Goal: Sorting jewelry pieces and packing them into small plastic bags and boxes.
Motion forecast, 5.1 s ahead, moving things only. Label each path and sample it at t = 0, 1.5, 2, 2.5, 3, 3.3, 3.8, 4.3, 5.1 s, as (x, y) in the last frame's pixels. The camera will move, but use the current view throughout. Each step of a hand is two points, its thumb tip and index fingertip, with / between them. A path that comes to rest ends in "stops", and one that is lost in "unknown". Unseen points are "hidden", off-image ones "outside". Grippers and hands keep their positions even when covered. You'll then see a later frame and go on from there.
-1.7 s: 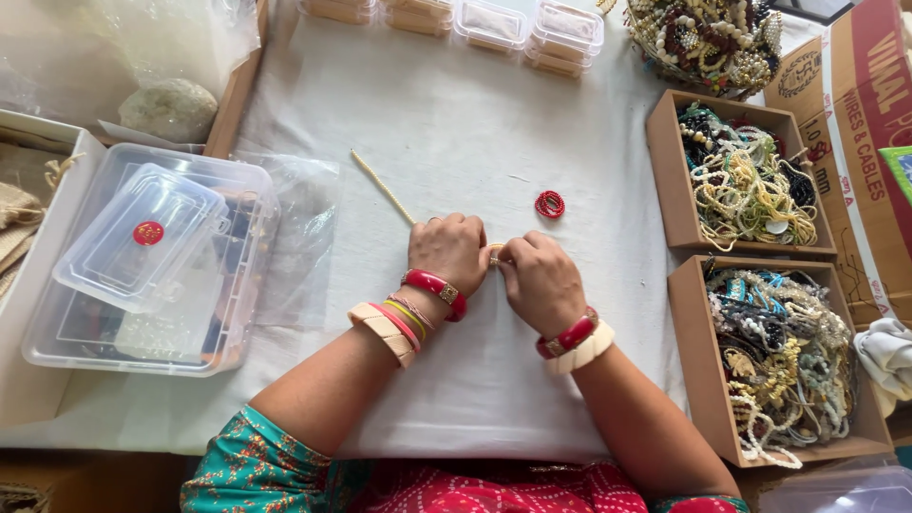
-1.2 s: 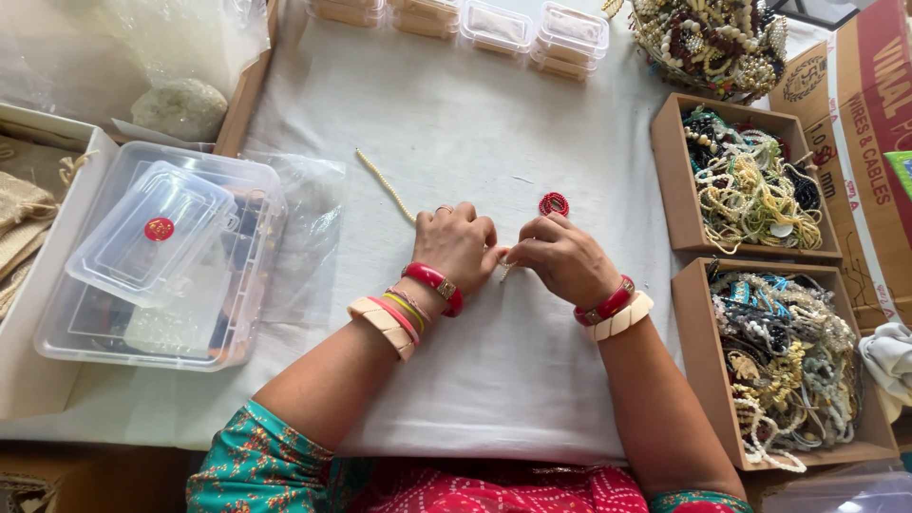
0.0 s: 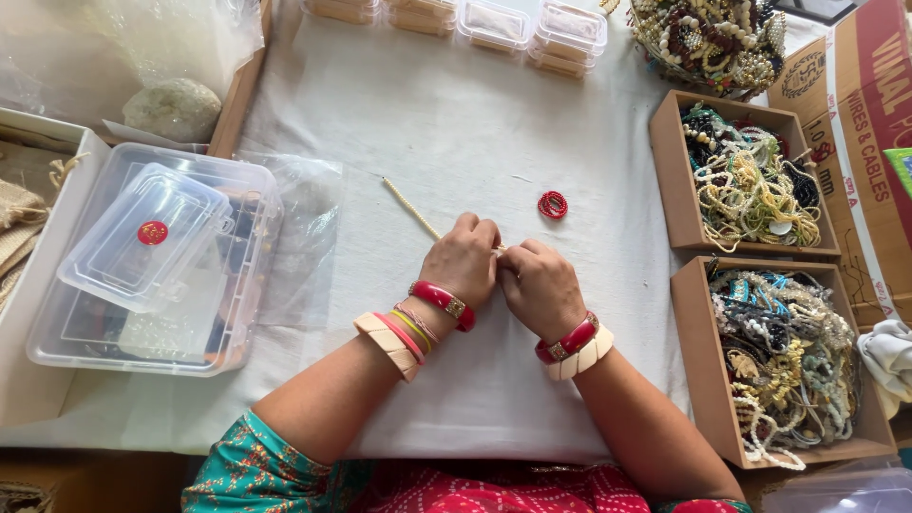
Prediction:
cream bead strand: (435, 235) (525, 244) (523, 208) (538, 223) (560, 264) (548, 250) (530, 210) (542, 240) (506, 218)
left hand: (494, 251)/(490, 245) (500, 242)/(507, 249) (490, 194)/(492, 180) (506, 231)/(524, 240) (521, 265)/(525, 262) (522, 262)/(524, 261) (494, 215)/(502, 200) (506, 245)/(516, 237) (482, 205)/(493, 209)
right hand: (504, 266)/(505, 269) (525, 241)/(521, 236) (512, 263)/(522, 255) (528, 235)/(533, 239) (561, 237)/(556, 235) (566, 223)/(550, 224) (529, 247)/(532, 236) (525, 250)/(551, 223) (499, 255)/(489, 251)

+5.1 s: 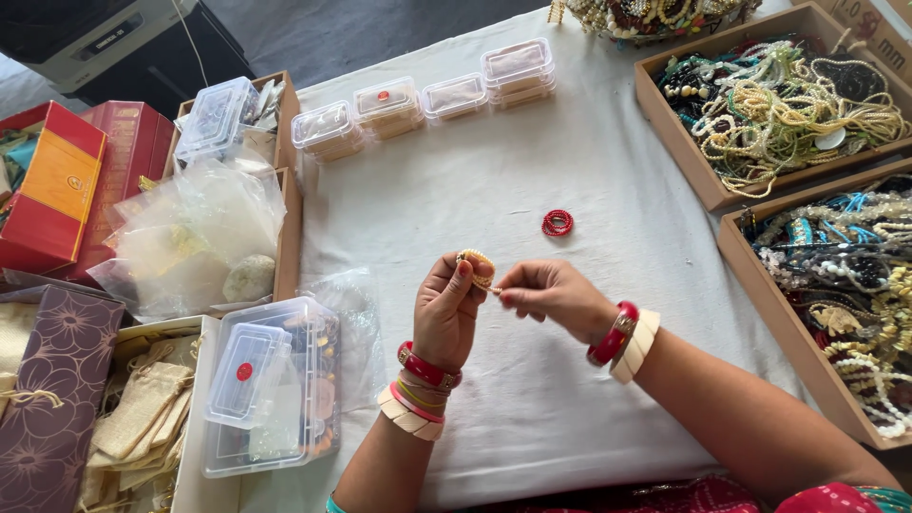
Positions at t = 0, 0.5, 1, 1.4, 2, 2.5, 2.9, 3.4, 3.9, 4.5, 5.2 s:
cream bead strand: (476, 268) (509, 281) (516, 305) (508, 307) (502, 301) (497, 302) (494, 303) (487, 303) (473, 307) (485, 298) (483, 297)
left hand: (458, 264)/(471, 262) (508, 286)/(514, 286) (511, 291)/(518, 300) (509, 286)/(499, 286) (505, 299)/(498, 286) (496, 296)/(500, 290) (495, 290)/(486, 285) (484, 277)/(481, 270) (445, 266)/(447, 261) (501, 313)/(475, 263) (488, 304)/(468, 263)
right hand: (506, 293)/(500, 292) (524, 276)/(513, 269) (518, 293)/(513, 289) (518, 295)/(520, 291) (533, 311)/(498, 280) (516, 303)/(503, 284) (507, 302)/(492, 289) (498, 349)/(495, 286) (499, 321)/(482, 259) (523, 320)/(491, 263) (500, 314)/(483, 257)

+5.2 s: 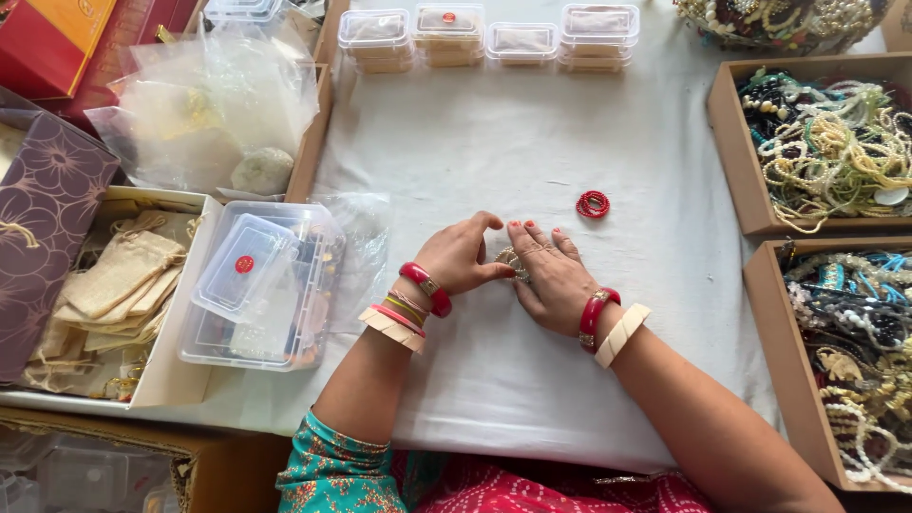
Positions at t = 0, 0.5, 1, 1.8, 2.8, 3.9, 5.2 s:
stack of clear plastic bags: (214, 111) (214, 111) (214, 111) (214, 111) (247, 94) (243, 48) (223, 67)
left hand: (507, 271)/(496, 224) (510, 282)/(519, 262) (502, 281)/(501, 268) (493, 255)/(501, 237) (225, 106)/(218, 94) (266, 13)/(263, 14) (169, 119)/(123, 96)
right hand: (516, 284)/(515, 222) (533, 289)/(540, 280) (540, 275)/(548, 272) (530, 273)/(517, 250) (564, 249)/(552, 186) (557, 234)/(553, 189) (569, 212)/(556, 183)

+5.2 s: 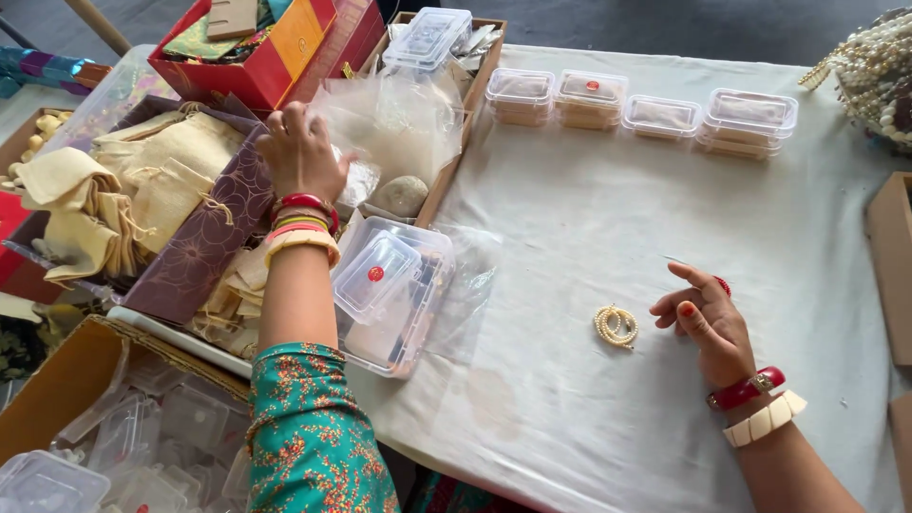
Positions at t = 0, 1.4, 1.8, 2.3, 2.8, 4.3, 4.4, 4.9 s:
small clear plastic bag: hidden hidden hidden hidden (306, 62) (614, 377) (626, 385) (595, 311)
left hand: (342, 143)/(317, 122) (371, 182)/(348, 183) (389, 121)/(372, 76) (374, 91)/(357, 67) (243, 30)/(252, 34) (661, 330)/(655, 313) (662, 331)/(644, 317) (621, 262)/(620, 259)
right hand: (683, 303)/(673, 268) (676, 306)/(654, 289) (685, 306)/(659, 291) (691, 304)/(663, 292) (691, 297)/(663, 285) (673, 318)/(679, 326) (678, 314)/(679, 324) (630, 348)/(618, 320)

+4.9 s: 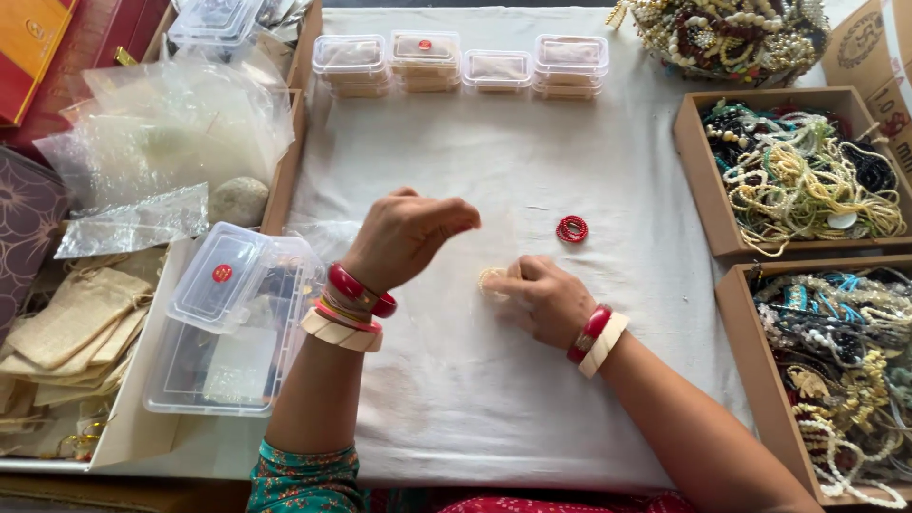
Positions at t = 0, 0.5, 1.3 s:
cream bead strand: (494, 281) (499, 282) (524, 252)
small clear plastic bag: (463, 285) (461, 285) (505, 302)
left hand: (475, 229)/(473, 226) (460, 216)/(461, 212) (513, 305)/(517, 301)
right hand: (505, 307)/(489, 284) (518, 289)/(499, 283) (542, 264)/(528, 263)

